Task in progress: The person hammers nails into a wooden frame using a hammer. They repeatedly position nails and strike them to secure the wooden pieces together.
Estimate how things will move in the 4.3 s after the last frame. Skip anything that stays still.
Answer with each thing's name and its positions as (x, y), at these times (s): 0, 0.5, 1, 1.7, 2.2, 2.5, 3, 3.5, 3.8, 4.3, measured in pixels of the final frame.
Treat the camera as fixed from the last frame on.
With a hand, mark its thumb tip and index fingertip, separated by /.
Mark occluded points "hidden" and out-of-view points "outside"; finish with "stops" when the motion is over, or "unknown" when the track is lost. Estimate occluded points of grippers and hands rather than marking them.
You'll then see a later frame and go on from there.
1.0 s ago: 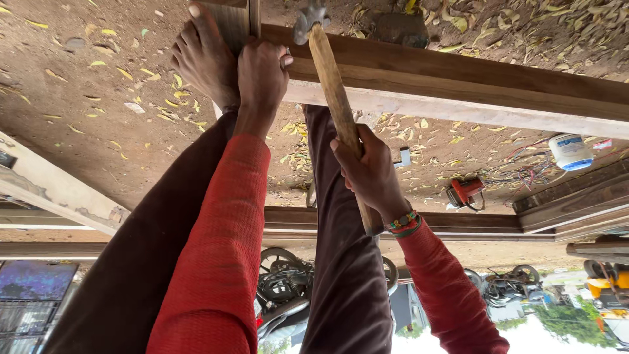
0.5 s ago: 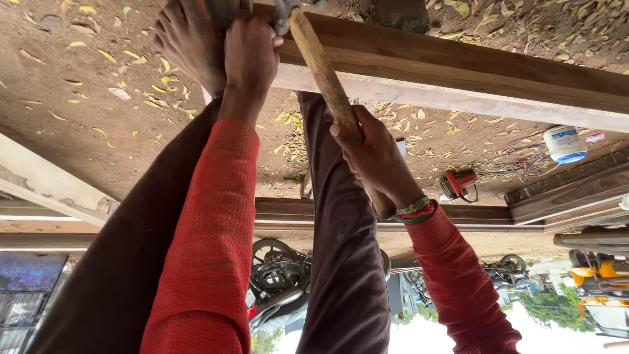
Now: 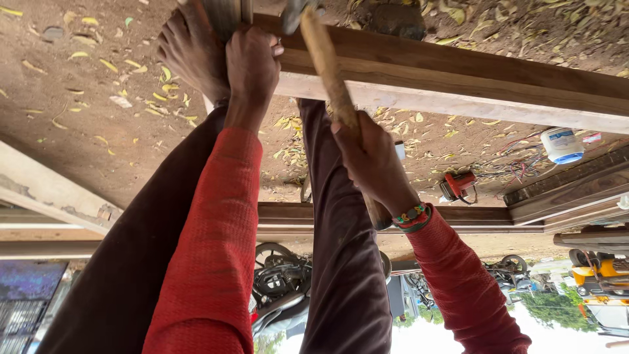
wooden-handled claw hammer: (337, 94) (339, 95) (333, 103) (340, 86) (330, 93) (352, 72) (339, 95) (363, 66) (351, 90) (375, 40)
left hand: (273, 45)/(272, 49) (274, 43)/(269, 62) (268, 44)/(268, 65) (267, 40)/(271, 59) (276, 62)/(276, 43) (278, 64)/(279, 43) (277, 68)/(276, 44) (275, 69)/(274, 46) (277, 68)/(277, 46) (289, 97)/(294, 94)
right hand: (338, 129)/(342, 138) (335, 128)/(346, 137) (337, 132)/(347, 140) (341, 114)/(350, 119) (331, 121)/(345, 126) (343, 105)/(351, 113) (342, 125)/(354, 132) (358, 111)/(366, 115) (351, 125)/(360, 131) (362, 84)/(379, 74)

